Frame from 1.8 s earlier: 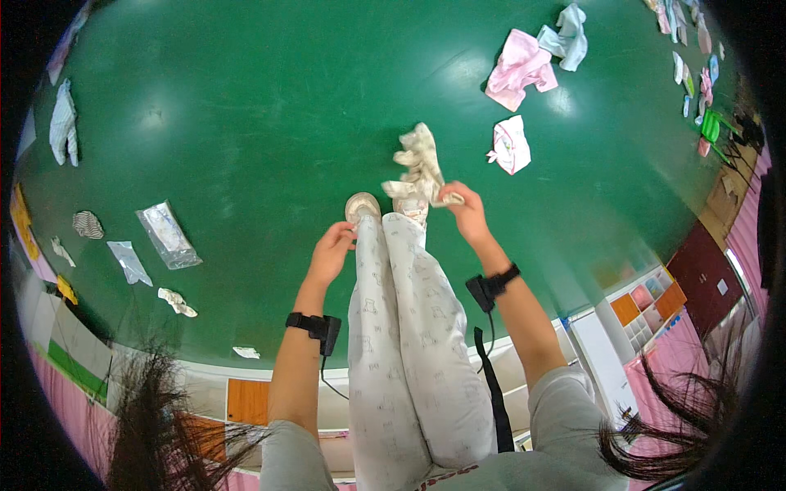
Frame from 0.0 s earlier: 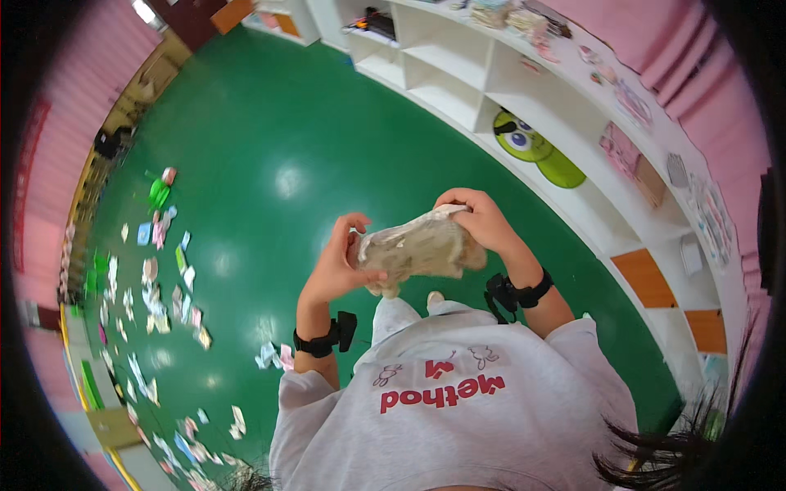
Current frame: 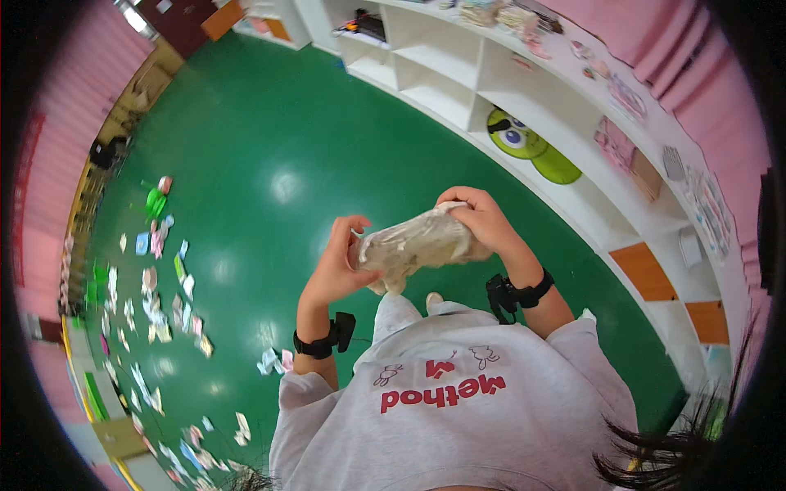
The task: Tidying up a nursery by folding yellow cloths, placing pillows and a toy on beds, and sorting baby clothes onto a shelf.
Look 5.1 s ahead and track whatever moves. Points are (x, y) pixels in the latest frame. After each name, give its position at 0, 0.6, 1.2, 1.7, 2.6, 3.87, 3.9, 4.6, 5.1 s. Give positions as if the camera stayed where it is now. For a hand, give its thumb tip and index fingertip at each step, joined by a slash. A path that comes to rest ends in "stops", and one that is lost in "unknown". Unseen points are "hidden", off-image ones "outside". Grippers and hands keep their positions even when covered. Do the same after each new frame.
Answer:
cream patterned baby garment: (418, 245) (477, 71) outside outside (570, 13) (582, 31) (581, 32) (565, 47) (576, 58)
left hand: (377, 262)/(370, 231) (440, 74)/(444, 77) (543, 17)/(546, 19) (563, 15)/(567, 13) (561, 31)/(563, 24) (539, 47)/(544, 43) (539, 47)/(543, 43) (533, 55)/(542, 54) (563, 47)/(566, 42)
right hand: (447, 213)/(440, 210) (512, 81)/(512, 81) (556, 9)/(548, 13) (566, 6)/(565, 1) (572, 28)/(569, 23) (601, 39)/(599, 38) (599, 40)/(598, 37) (587, 92)/(584, 84) (591, 100)/(597, 96)

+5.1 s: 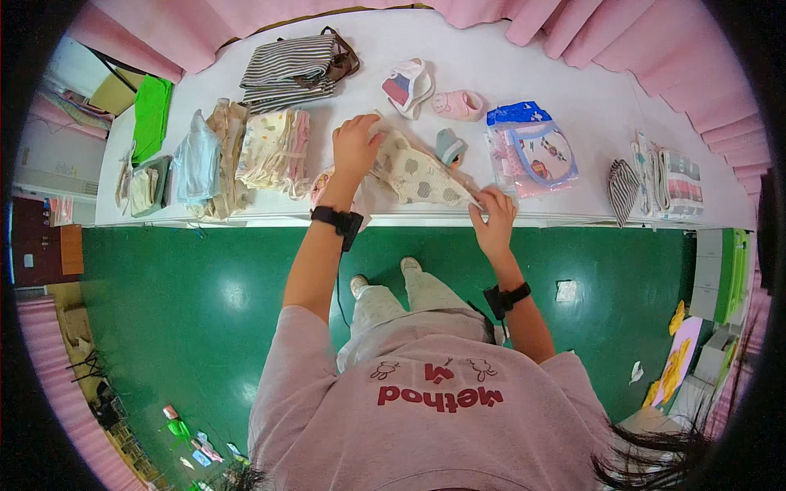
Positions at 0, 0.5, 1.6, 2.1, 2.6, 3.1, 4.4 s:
cream patterned baby garment: (415, 172) (409, 159) (186, 267) (204, 169) (214, 181) stops
left hand: (377, 135)/(377, 118) (419, 209)/(433, 179) (209, 301)/(212, 271) (206, 197)/(197, 183) (195, 285)/(192, 273) (296, 429)/(297, 429) (389, 464)/(391, 461)
right hand: (473, 210)/(480, 194) (472, 219)/(461, 203) (156, 192)/(153, 178) (203, 134)/(205, 101) (144, 228)/(131, 210) (204, 385)/(205, 381) (339, 473)/(340, 471)

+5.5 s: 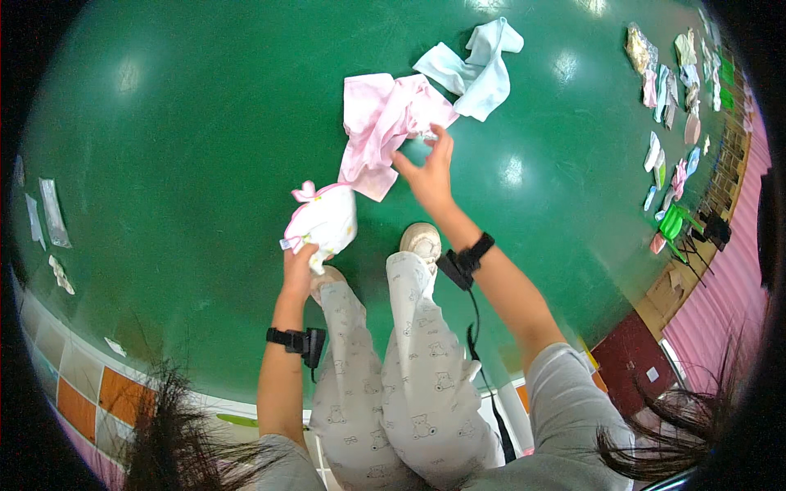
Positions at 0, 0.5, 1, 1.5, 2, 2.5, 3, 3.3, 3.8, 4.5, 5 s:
white baby hat with pink trim: (323, 221) (302, 244) (302, 429) (360, 485) outside outside outside outside outside outside outside
pink baby shirt: (387, 123) (447, 102) (493, 435) hidden outside outside outside outside stops
light blue baby garment: (476, 69) (476, 69) (429, 358) hidden outside outside outside stops
left hand: (313, 244)/(312, 231) (284, 268)/(291, 262) (310, 447)/(311, 445) (363, 490)/(353, 484) outside outside outside outside outside outside outside
right hand: (395, 158)/(424, 123) (484, 108)/(502, 76) (570, 414)/(554, 401) unknown

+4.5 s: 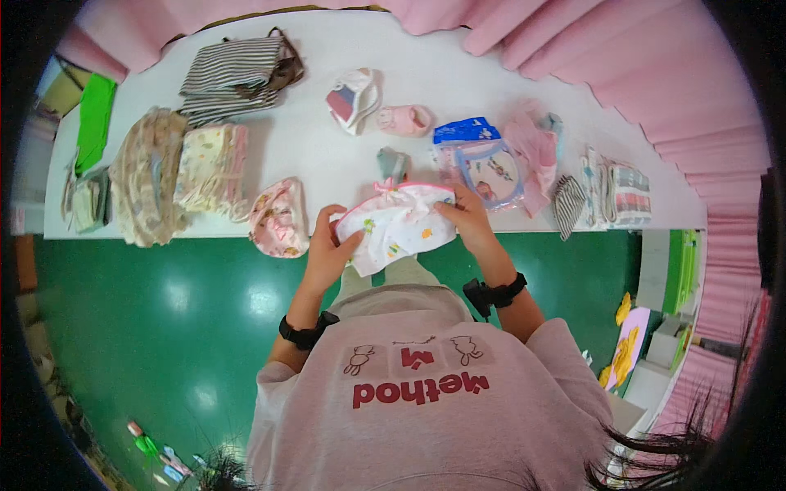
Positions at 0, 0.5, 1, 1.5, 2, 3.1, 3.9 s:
white baby hat with pink trim: (397, 225) (496, 175) (506, 176) (502, 174) (491, 170) (591, 184) (591, 184)
pink baby shirt: (532, 150) (532, 150) (532, 150) (532, 150) (532, 150) (599, 180) (573, 216)
left hand: (358, 233)/(348, 213) (454, 204)/(459, 180) (459, 202)/(448, 172) (490, 191)/(484, 162) (447, 175)/(426, 160) (541, 226)/(544, 184) (558, 211)/(563, 168)
right hand: (435, 212)/(430, 195) (511, 174)/(523, 154) (521, 184)/(519, 164) (509, 190)/(503, 167) (503, 169)/(505, 143) (607, 185)/(609, 174) (591, 232)/(587, 207)

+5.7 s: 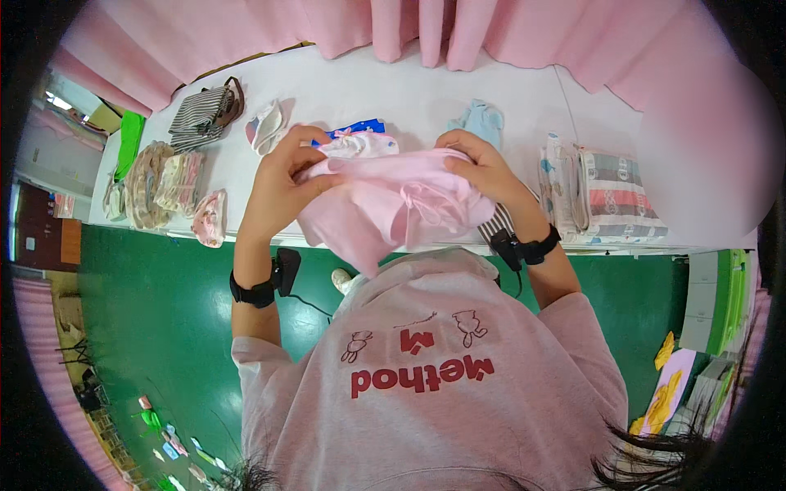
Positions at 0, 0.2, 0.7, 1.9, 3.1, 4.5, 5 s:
pink baby shirt: (391, 203) (396, 181) (406, 178) (423, 192) (428, 239) (443, 198) (434, 199)
left hand: (343, 179)/(329, 163) (329, 180)/(321, 172) (339, 166)/(343, 160) (352, 191)/(364, 176) (421, 221)/(417, 205) (377, 212)/(373, 195) (385, 254)/(392, 247)
right hand: (441, 171)/(434, 150) (467, 171)/(461, 147) (471, 134)/(465, 132) (481, 159)/(483, 151) (469, 236)/(461, 161) (511, 158)/(500, 143) (491, 213)/(484, 205)

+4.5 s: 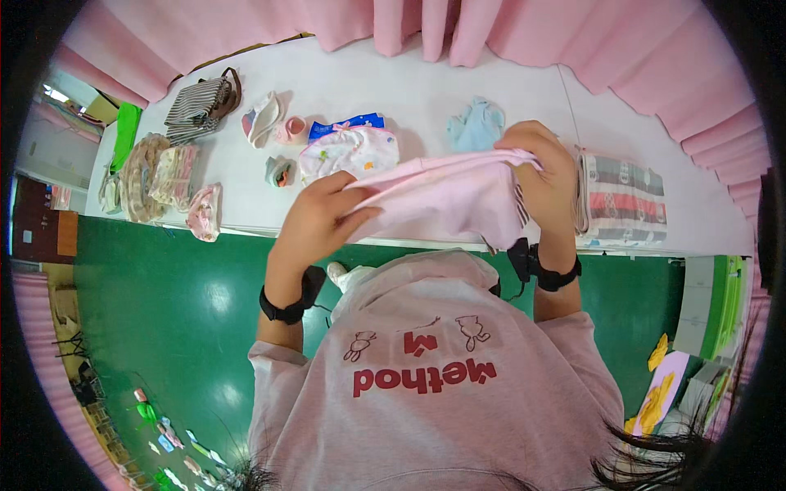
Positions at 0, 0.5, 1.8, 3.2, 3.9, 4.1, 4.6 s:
pink baby shirt: (442, 199) (433, 196) (466, 211) (166, 258) (124, 181) (137, 174) (122, 179)
left hand: (374, 212)/(371, 195) (382, 253)/(389, 246) (446, 244)/(463, 212) (170, 287)/(171, 264) (120, 205)/(122, 191) (135, 200)/(130, 188) (112, 204)/(109, 193)
right hand: (515, 161)/(504, 146) (490, 213)/(483, 205) (500, 236)/(508, 222) (162, 224)/(157, 213) (122, 147)/(122, 131) (141, 149)/(140, 126) (138, 202)/(135, 174)

